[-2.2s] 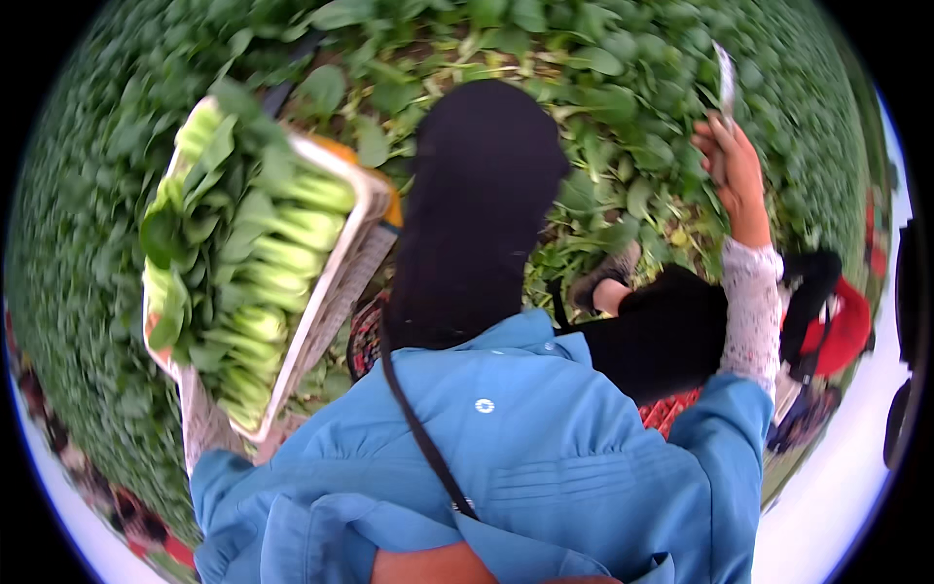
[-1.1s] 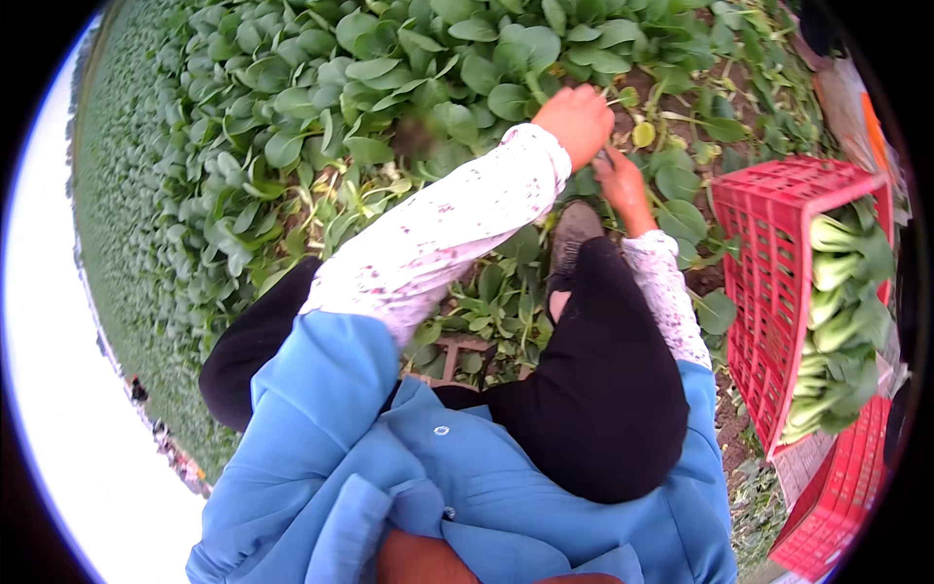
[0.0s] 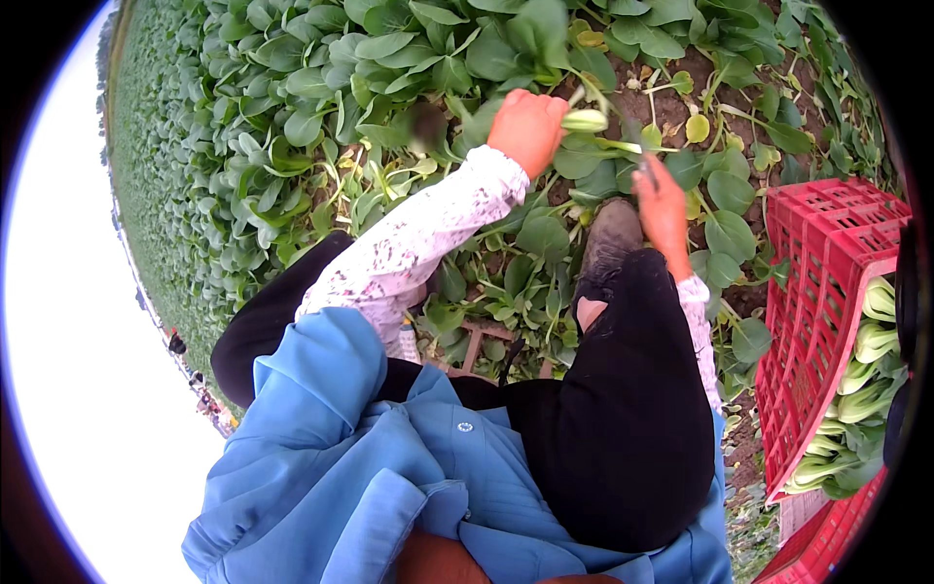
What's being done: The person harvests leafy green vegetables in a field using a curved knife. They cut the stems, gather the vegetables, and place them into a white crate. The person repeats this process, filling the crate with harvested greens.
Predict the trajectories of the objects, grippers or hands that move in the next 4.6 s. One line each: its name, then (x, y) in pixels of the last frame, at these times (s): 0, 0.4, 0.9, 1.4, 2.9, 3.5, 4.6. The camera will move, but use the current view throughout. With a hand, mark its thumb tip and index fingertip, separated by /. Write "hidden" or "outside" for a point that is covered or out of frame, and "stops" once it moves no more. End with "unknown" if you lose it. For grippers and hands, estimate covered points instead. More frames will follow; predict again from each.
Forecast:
curved knife: (647, 164) (628, 120) (596, 114) (579, 132) (543, 92) (545, 55) (177, 247)
bunch of bok choy: (566, 117) (582, 161) (541, 92) (539, 98) (482, 111) (505, 136) (249, 305)
left hand: (560, 129)/(563, 111) (580, 188)/(581, 157) (534, 97)/(540, 76) (535, 97)/(540, 76) (470, 115)/(484, 90) (490, 140)/(492, 114) (280, 318)/(245, 286)
right hand: (634, 178)/(644, 154) (641, 169)/(646, 146) (600, 139)/(605, 116) (582, 143)/(584, 121) (553, 117)/(557, 97) (536, 82)/(543, 69) (233, 270)/(240, 250)

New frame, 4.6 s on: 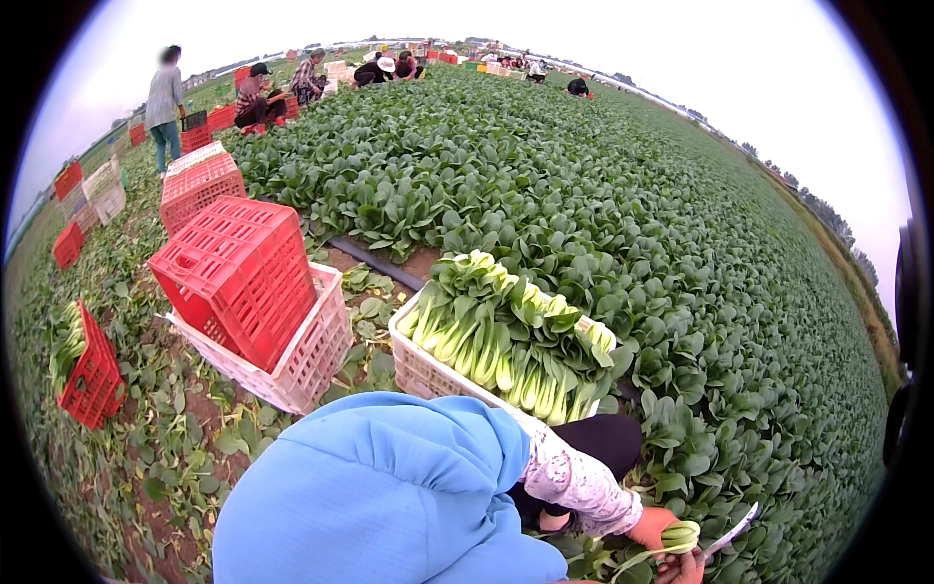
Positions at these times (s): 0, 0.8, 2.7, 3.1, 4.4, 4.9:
curved knife: (725, 537) outside outside outside outside outside
bunch of bok choy: (674, 537) (593, 528) outside outside outside outside
left hand: (655, 560)/(680, 551) (588, 543)/(585, 539) outside outside outside/(603, 582) outside
right hand: (689, 554)/(688, 545) outside outside outside outside outside

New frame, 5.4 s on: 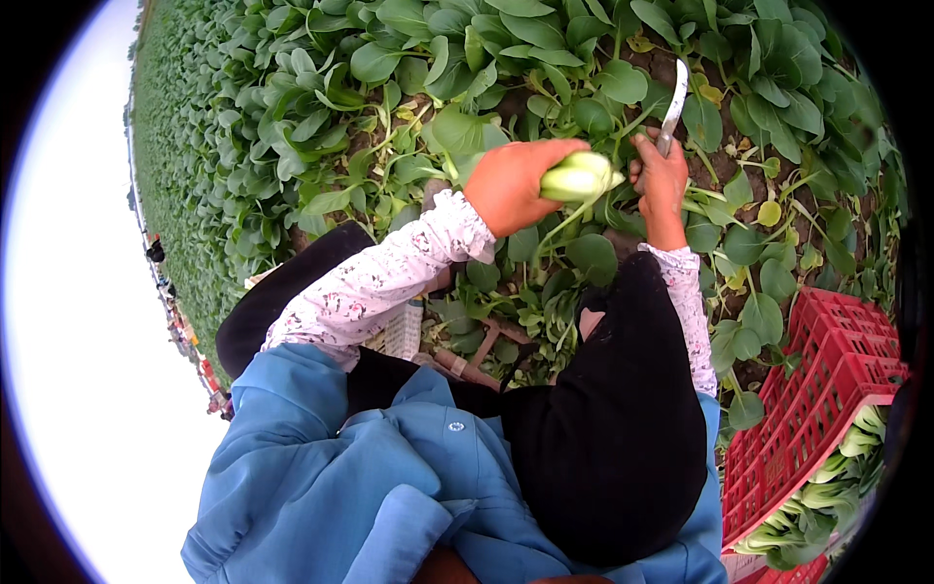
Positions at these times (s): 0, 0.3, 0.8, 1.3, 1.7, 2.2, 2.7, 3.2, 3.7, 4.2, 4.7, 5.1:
curved knife: (671, 117) (642, 131) (683, 132) (695, 127) (685, 190) (630, 116) (615, 105) (606, 107) (597, 109) (605, 105) (599, 82) (594, 63)
bunch of bok choy: (566, 175) (567, 110) (607, 159) (607, 165) (605, 171) (576, 99) (565, 108) (610, 116) (563, 107) (547, 116) (546, 111) (547, 127)
left hand: (564, 189)/(580, 145) (587, 129)/(580, 109) (628, 203)/(628, 154) (601, 192)/(611, 160) (567, 158)/(575, 138) (553, 93)/(555, 84) (540, 99)/(551, 87) (597, 99)/(594, 85) (552, 93)/(575, 66) (531, 109)/(559, 89) (528, 104)/(544, 82) (523, 123)/(549, 103)
right hand: (636, 137)/(642, 131) (624, 143)/(640, 133) (640, 166)/(642, 148) (649, 185)/(647, 162) (670, 191)/(665, 179) (623, 151)/(631, 136) (617, 143)/(628, 117) (612, 139)/(611, 118) (600, 131)/(603, 109) (605, 136)/(611, 112) (595, 148)/(594, 127) (578, 98)/(589, 87)

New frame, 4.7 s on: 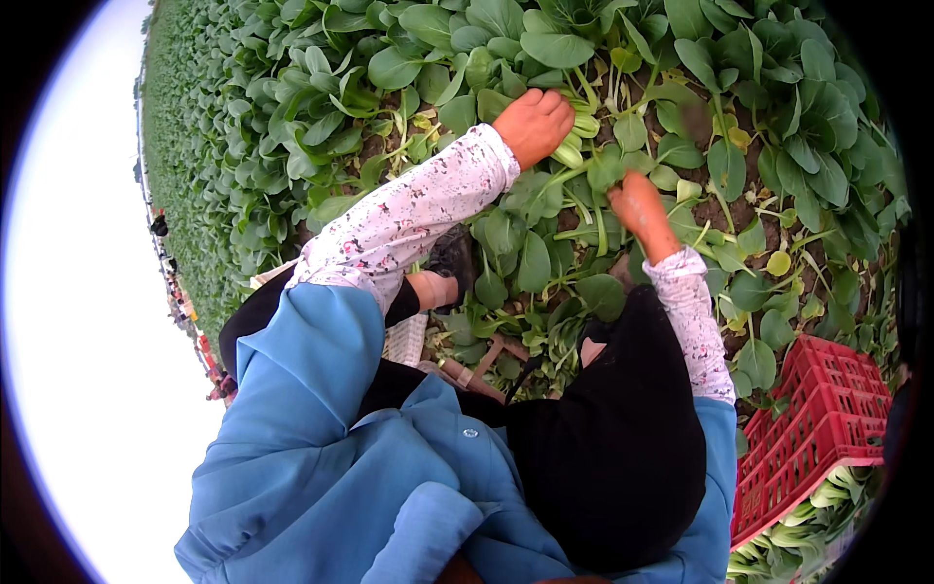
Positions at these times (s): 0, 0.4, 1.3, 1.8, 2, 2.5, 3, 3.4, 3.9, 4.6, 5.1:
curved knife: (627, 111) (624, 91) (602, 122) (596, 152) (627, 156) (368, 164) (243, 300) (203, 268) (265, 294) (231, 124) (234, 116)
bunch of bok choy: (569, 137) (571, 157) (564, 128) (556, 135) (553, 151) (423, 268) (397, 337) (387, 279) (436, 265) (282, 314) (275, 306)
left hand: (552, 128)/(570, 106) (546, 151)/(575, 133) (531, 123)/(538, 113) (533, 139)/(539, 121) (519, 166)/(539, 136) (391, 374)/(396, 283) (374, 442)/(344, 371) (373, 375)/(373, 330) (427, 360)/(433, 320) (266, 325)/(272, 313) (257, 327)/(270, 313)
right hand: (615, 178)/(616, 154) (605, 128)/(616, 115) (608, 153)/(613, 125) (604, 178)/(606, 149) (621, 192)/(632, 165) (423, 266)/(409, 191) (304, 339)/(303, 292) (288, 317)/(274, 275) (285, 306)/(261, 293) (292, 173)/(300, 138) (285, 164)/(292, 126)

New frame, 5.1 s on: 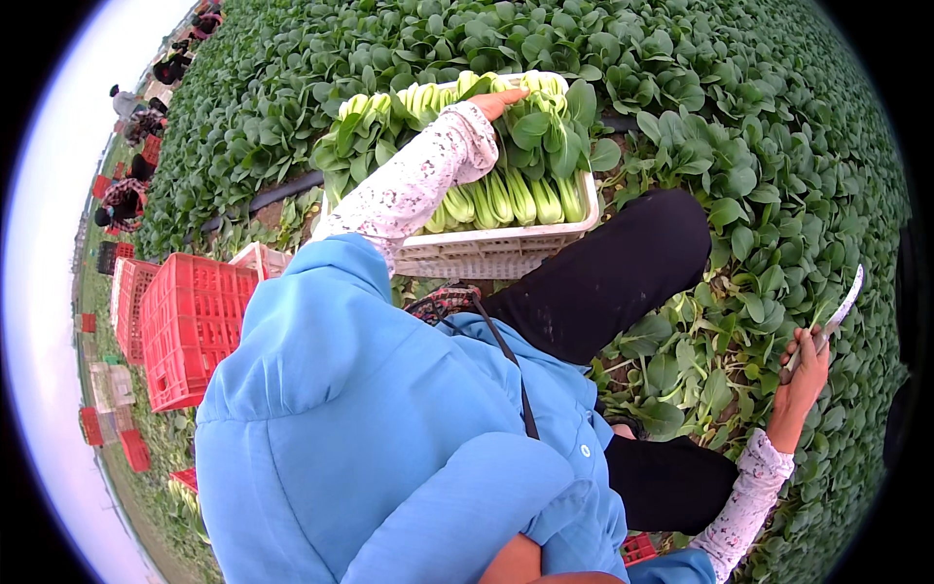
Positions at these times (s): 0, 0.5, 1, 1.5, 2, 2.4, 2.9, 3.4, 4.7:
curved knife: (829, 326) (821, 333) (774, 403) (717, 370) (714, 346) (710, 339) (715, 335) (717, 321) (723, 306)
bunch of bok choy: hidden hidden hidden (782, 323) (744, 303) (735, 302) (733, 326) (729, 299) (734, 273)
left hand: (528, 93)/(533, 107) (557, 83)/(555, 48) (527, 129)/(541, 95) (737, 319)/(755, 336) (728, 317)/(740, 319) (728, 314)/(734, 311) (725, 316)/(739, 323) (724, 294)/(728, 294) (727, 258)/(734, 260)
right hand: (808, 332)/(811, 326) (802, 345)/(805, 340) (750, 411)/(751, 412) (703, 369)/(711, 369) (707, 352)/(710, 348) (705, 343)/(706, 339) (698, 350)/(707, 348) (708, 326)/(713, 324) (711, 313)/(723, 313)

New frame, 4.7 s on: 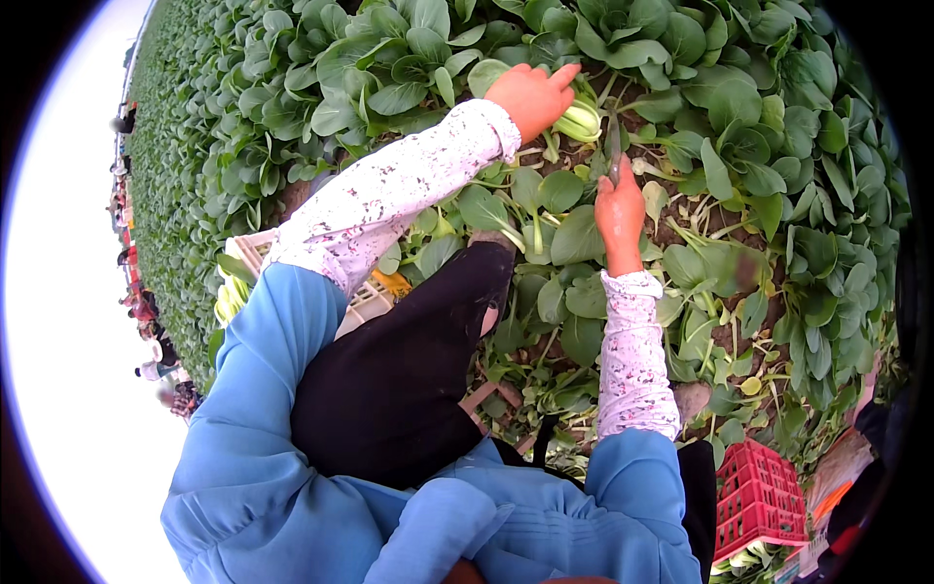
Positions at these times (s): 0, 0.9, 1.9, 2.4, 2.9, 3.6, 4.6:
curved knife: (614, 149) (659, 124) (160, 467) (280, 277) (301, 268) (209, 279) (238, 345)
bunch of bok choy: (566, 115) (524, 144) (296, 350) (245, 344) (226, 375) (226, 375) (240, 368)
left hand: (539, 108)/(552, 97) (492, 152)/(518, 122) (318, 447)/(265, 378) (245, 326)/(256, 315) (204, 373)/(221, 360) (203, 380)/(218, 372) (175, 397)/(175, 394)
right hand: (605, 178)/(623, 155) (622, 156)/(635, 140) (238, 466)/(202, 396) (292, 325)/(304, 221) (291, 304)/(312, 199) (228, 292)/(245, 199) (243, 358)/(249, 348)

